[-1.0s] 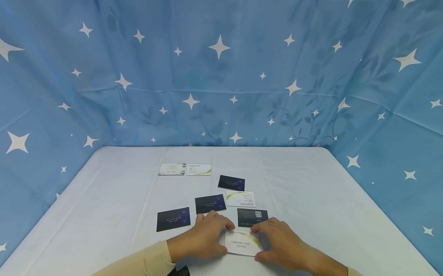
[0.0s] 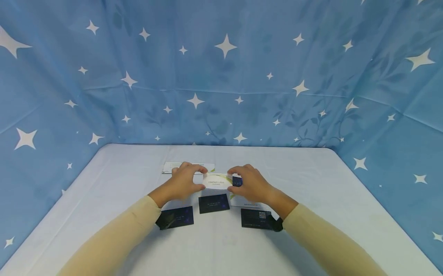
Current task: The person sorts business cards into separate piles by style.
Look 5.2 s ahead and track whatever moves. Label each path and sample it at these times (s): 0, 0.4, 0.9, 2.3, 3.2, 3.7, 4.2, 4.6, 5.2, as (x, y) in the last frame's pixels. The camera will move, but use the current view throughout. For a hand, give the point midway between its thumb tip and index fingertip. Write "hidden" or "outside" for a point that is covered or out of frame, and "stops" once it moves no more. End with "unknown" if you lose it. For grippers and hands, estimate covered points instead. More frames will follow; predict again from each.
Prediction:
white business card with yellow curve: (217, 181) (208, 169) (203, 168) (203, 169) (205, 169) (205, 169) (205, 169) (205, 169) hidden
white business card with yellow curve: (244, 202) (244, 202) (244, 202) (244, 202) (244, 202) (248, 199) (247, 199) (227, 184) (205, 170)
left hand: (210, 180) (202, 169) (198, 168) (197, 170) (237, 200) (239, 199) (237, 198) (219, 184) (200, 169)
right hand: (231, 181) (220, 168) (215, 167) (213, 167) (255, 196) (258, 202) (255, 199) (237, 184) (217, 168)

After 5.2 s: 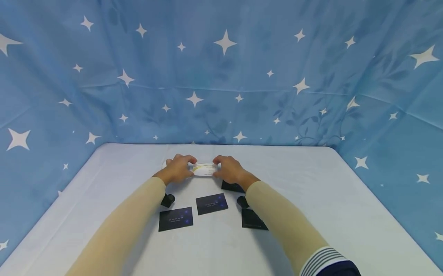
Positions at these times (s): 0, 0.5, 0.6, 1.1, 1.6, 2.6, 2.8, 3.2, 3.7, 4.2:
dark blue business card: hidden hidden hidden hidden hidden (236, 185) (237, 185) (232, 172) (231, 169) (230, 169)
left hand: (198, 169) (194, 167) (194, 167) (195, 168) (198, 167) (231, 183) (231, 183) (228, 173) (226, 169) (225, 169)
right hand: (216, 167) (211, 167) (212, 167) (212, 168) (220, 166) (248, 186) (248, 184) (244, 172) (242, 168) (241, 169)

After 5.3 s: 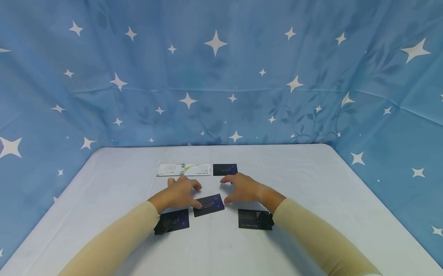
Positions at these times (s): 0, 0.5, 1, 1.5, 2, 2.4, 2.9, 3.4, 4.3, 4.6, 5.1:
dark blue business card: (208, 205) (208, 203) (208, 203) (217, 187) (226, 170) stops
left hand: (205, 199) (204, 207) (205, 207) (213, 188) (222, 171) (223, 170) (222, 169) (221, 170) (236, 183) (242, 206) (245, 220)
right hand: (224, 192) (221, 202) (223, 204) (232, 188) (239, 171) (240, 170) (239, 169) (239, 169) (247, 180) (256, 206) (261, 221)

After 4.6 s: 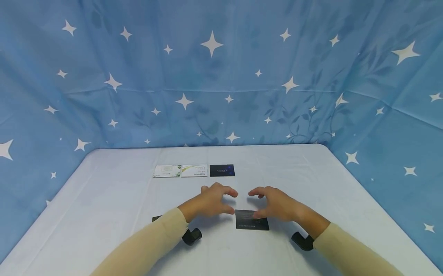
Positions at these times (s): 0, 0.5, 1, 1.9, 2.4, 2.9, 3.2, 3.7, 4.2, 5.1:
dark business card with QR code: (252, 220) (251, 219) (251, 217) (238, 201) (224, 175) (221, 170) stops
left hand: (240, 206) (242, 221) (243, 221) (230, 201) (219, 176) (217, 171) (217, 170) (216, 170) (216, 169) (184, 194)
right hand: (253, 206) (258, 221) (258, 218) (249, 200) (235, 175) (232, 169) (232, 169) (232, 169) (232, 169) (203, 193)

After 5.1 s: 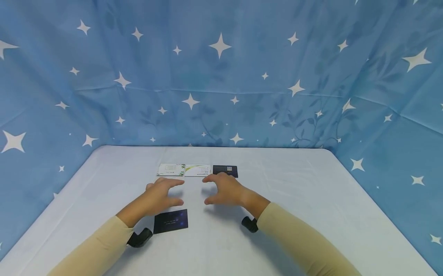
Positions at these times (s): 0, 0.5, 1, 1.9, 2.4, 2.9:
dark blue business card: (171, 221) (171, 221) (169, 221) (196, 200) (220, 177) (226, 172)
left hand: (187, 193) (169, 218) (167, 223) (192, 199) (216, 177) (222, 171)
right hand: (206, 192) (188, 212) (185, 220) (211, 197) (232, 177) (237, 171)

